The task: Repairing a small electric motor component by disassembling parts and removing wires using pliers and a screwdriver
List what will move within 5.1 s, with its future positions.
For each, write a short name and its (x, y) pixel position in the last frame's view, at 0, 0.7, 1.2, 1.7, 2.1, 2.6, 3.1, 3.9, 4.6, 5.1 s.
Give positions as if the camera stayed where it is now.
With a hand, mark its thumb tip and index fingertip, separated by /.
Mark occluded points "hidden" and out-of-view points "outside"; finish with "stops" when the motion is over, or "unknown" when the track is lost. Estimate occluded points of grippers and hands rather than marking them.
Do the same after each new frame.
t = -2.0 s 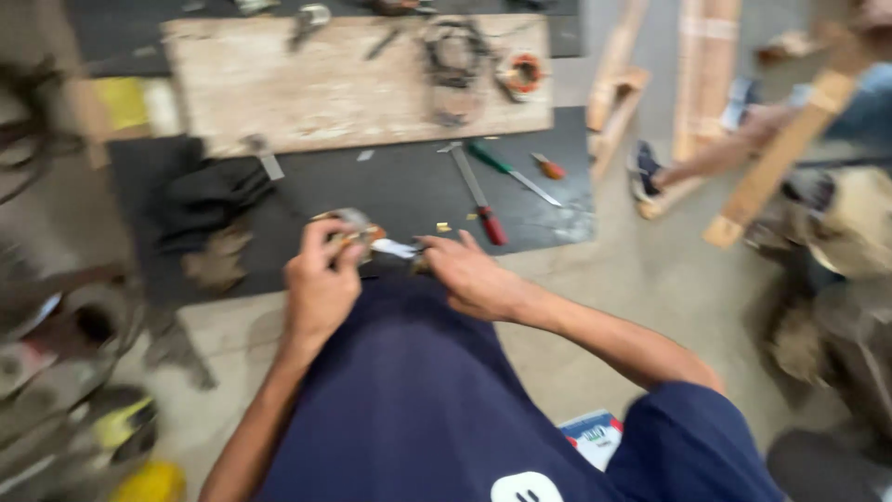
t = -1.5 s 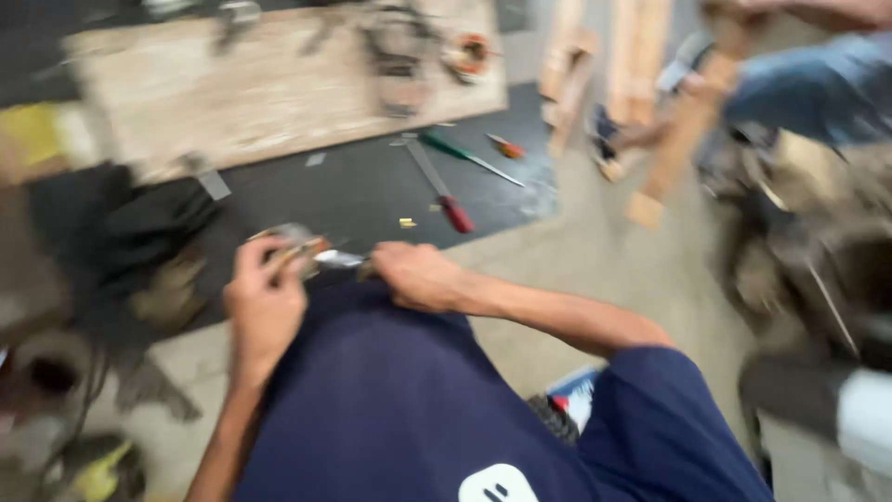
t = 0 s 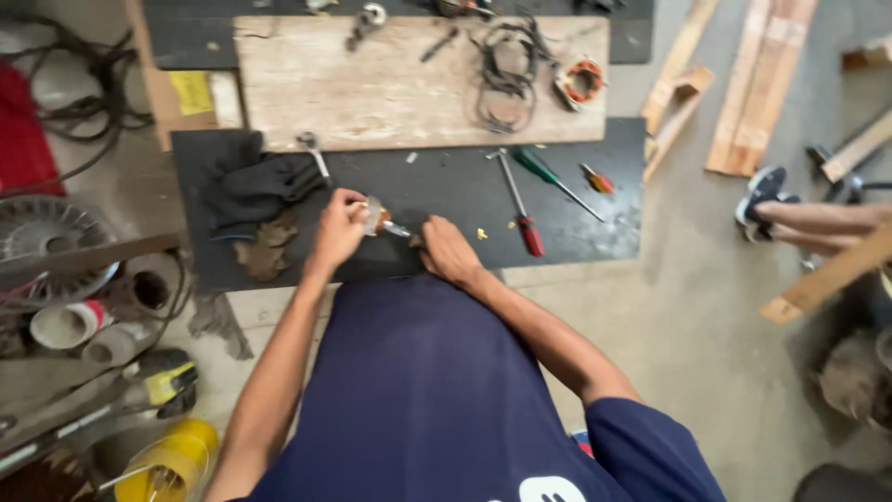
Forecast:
cutting pliers with black and yellow handles: (411, 237) (413, 240) (412, 236) (424, 229) (439, 217) stops
red-handled screwdriver: (521, 208) (521, 208) (521, 208) (521, 208) (521, 208) (520, 239) (426, 253) (420, 242) (405, 254) (414, 251)
left hand: (365, 214)/(362, 198) (367, 213)/(361, 199) (360, 208)/(357, 196) (342, 209)/(329, 195) (326, 232)/(320, 217) (360, 166)/(354, 160) (372, 160)/(368, 161) (370, 159)/(371, 163) (365, 148)/(368, 151) (368, 155)/(370, 155)
right hand: (421, 251)/(423, 226) (423, 256)/(425, 232) (424, 253)/(426, 232) (438, 251)/(441, 233) (496, 219)/(509, 207) (520, 273)/(529, 254) (440, 276)/(431, 255) (435, 259)/(423, 244) (410, 279)/(407, 260) (425, 276)/(417, 259)

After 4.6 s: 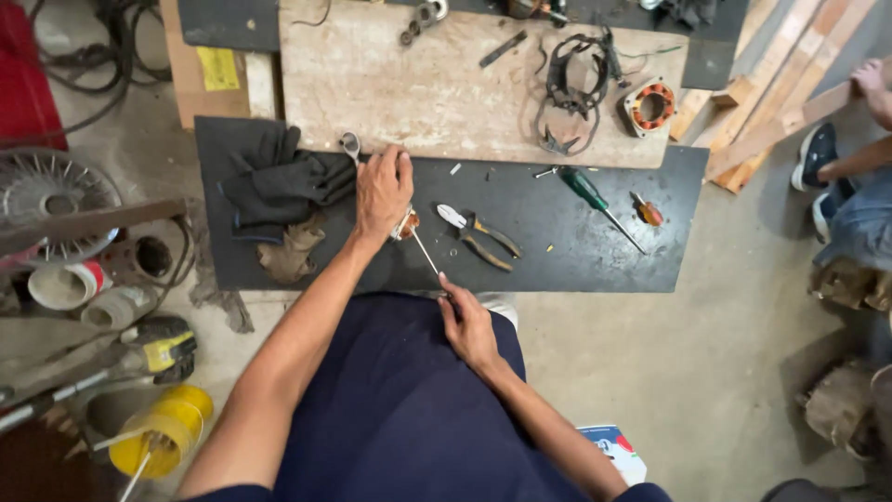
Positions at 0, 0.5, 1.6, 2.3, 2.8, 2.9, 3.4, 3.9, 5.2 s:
small motor stator with copper windings: (401, 223) (403, 227) (404, 231) (404, 230) (404, 229) (405, 229) (401, 230) (403, 229) (393, 240)
red-handled screwdriver: (438, 273) (446, 268) (448, 281) (452, 271) (453, 274) (455, 275) (459, 279) (455, 269) hidden
right hand: (440, 300)/(438, 280) (455, 296)/(448, 276) (451, 304)/(447, 286) (456, 293)/(453, 271) (468, 281)/(452, 269) (466, 282)/(452, 271) (471, 282)/(455, 269) (478, 294)/(461, 270) (377, 181)/(380, 166)

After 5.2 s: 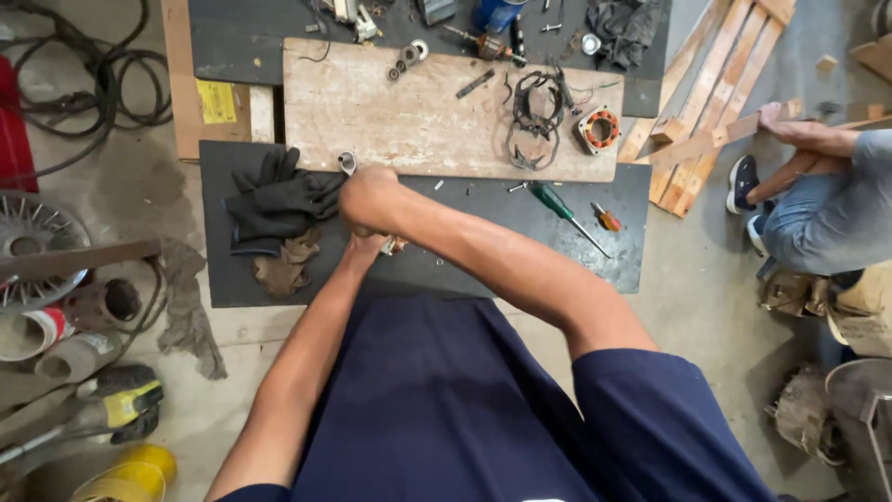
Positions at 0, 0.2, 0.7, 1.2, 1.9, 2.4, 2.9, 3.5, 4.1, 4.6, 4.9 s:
small motor stator with copper windings: (392, 243) (393, 241) (397, 237) (397, 233) (402, 233) (397, 232) (416, 246) stops
red-handled screwdriver: hidden hidden (407, 252) (426, 257) (450, 264) (487, 280) (504, 300) (489, 291) (491, 301) (490, 306) (491, 310)
left hand: (392, 182)/(394, 173) (394, 179)/(397, 173) (392, 179)/(399, 172) (392, 174)/(396, 165) (403, 174)/(406, 167) (378, 259)/(412, 213) (432, 263)/(398, 219) (433, 267)/(396, 238) stops
right hand: (372, 196)/(375, 182) (406, 237)/(403, 228) (414, 284)/(406, 278) (349, 188)/(350, 184) (457, 285)/(457, 269) (493, 303)/(491, 285) (510, 326)/(507, 303) (497, 315)/(494, 294) (498, 324)/(495, 303) (497, 331)/(495, 310) (498, 334)/(495, 313)

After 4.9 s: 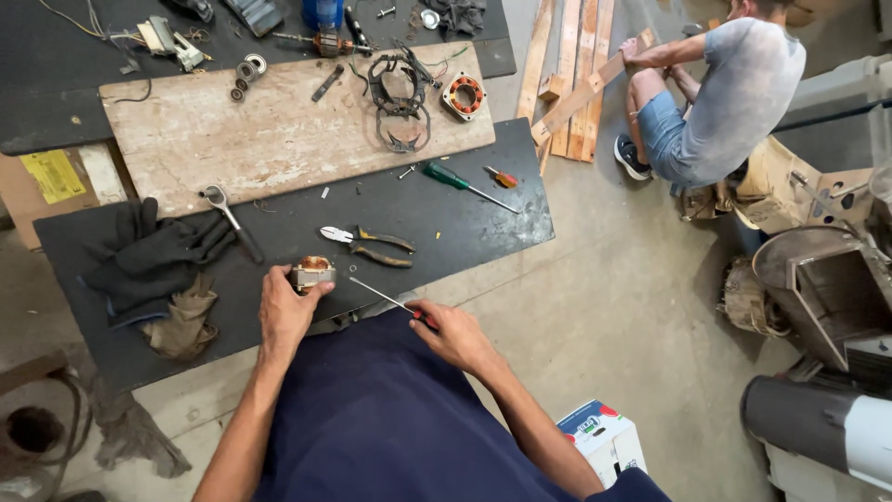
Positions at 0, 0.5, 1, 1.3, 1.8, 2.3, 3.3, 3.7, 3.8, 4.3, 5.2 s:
red-handled screwdriver: (399, 304) (404, 304) (403, 304) (405, 304) (405, 303) (405, 302) (405, 302) (405, 302) (402, 300) (356, 284) (329, 257)
right hand: (412, 325)/(406, 306) (417, 325)/(411, 306) (417, 324)/(410, 306) (417, 323)/(411, 306) (418, 322)/(412, 305) (417, 321)/(412, 303) (417, 321)/(411, 303) (416, 322)/(410, 304) (418, 321)/(412, 304) (376, 303)/(361, 284) (333, 261)/(345, 263)

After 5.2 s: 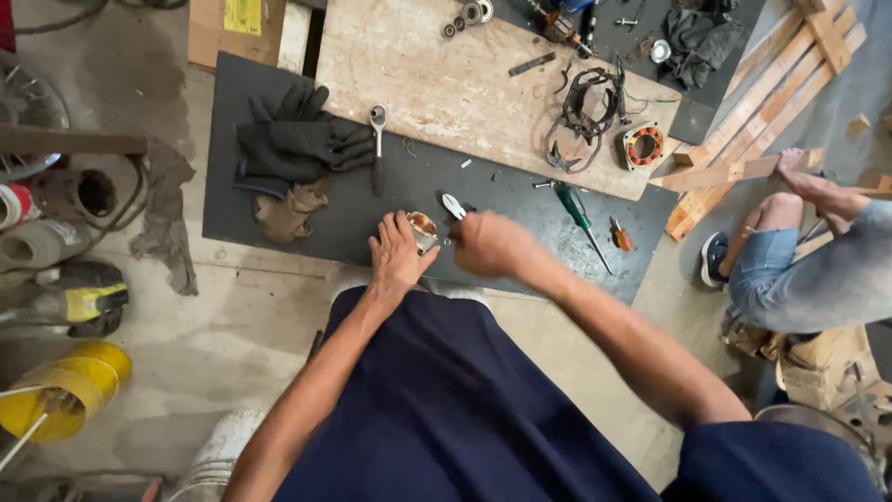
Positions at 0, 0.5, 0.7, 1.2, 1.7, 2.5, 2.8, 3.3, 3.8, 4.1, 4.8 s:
red-handled screwdriver: (452, 240) (440, 274) (450, 264) (442, 259) (427, 279) (430, 285) (444, 274) (459, 229) (427, 269) (435, 264) (451, 260)
right hand: (456, 248)/(460, 250) (448, 321)/(443, 278) (454, 289)/(451, 275) (440, 289)/(440, 266) (421, 313)/(424, 284) (430, 298)/(430, 276) (439, 299)/(442, 278) (467, 234)/(472, 241) (417, 302)/(425, 269) (431, 291)/(434, 266) (450, 273)/(447, 267)

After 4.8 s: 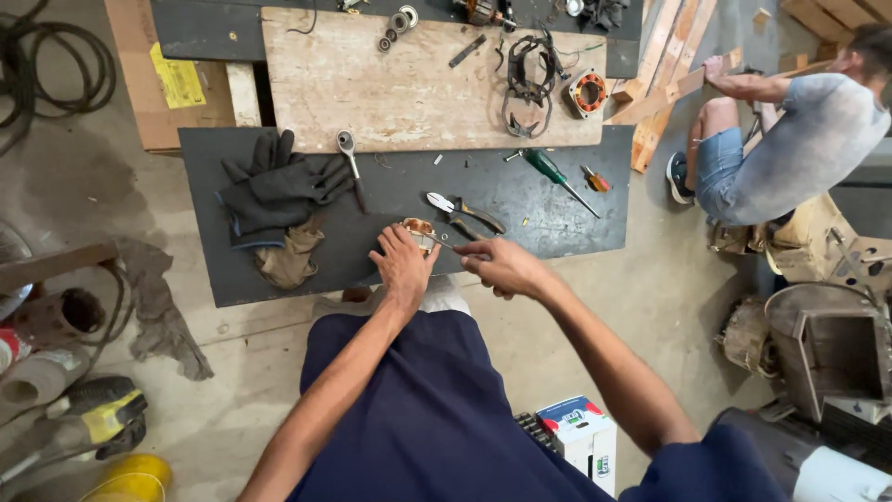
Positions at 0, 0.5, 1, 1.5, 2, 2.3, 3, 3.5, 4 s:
red-handled screwdriver: (460, 250) (457, 209) (436, 269) (440, 248) (470, 265) (477, 279) (480, 276) stops
right hand: (464, 261)/(458, 258) (459, 215)/(469, 220) (440, 306)/(436, 275) (442, 277)/(440, 255) (469, 288)/(468, 266) (480, 301)/(481, 291) (484, 292)/(482, 289) (490, 289)/(486, 288) (484, 278)/(489, 280)

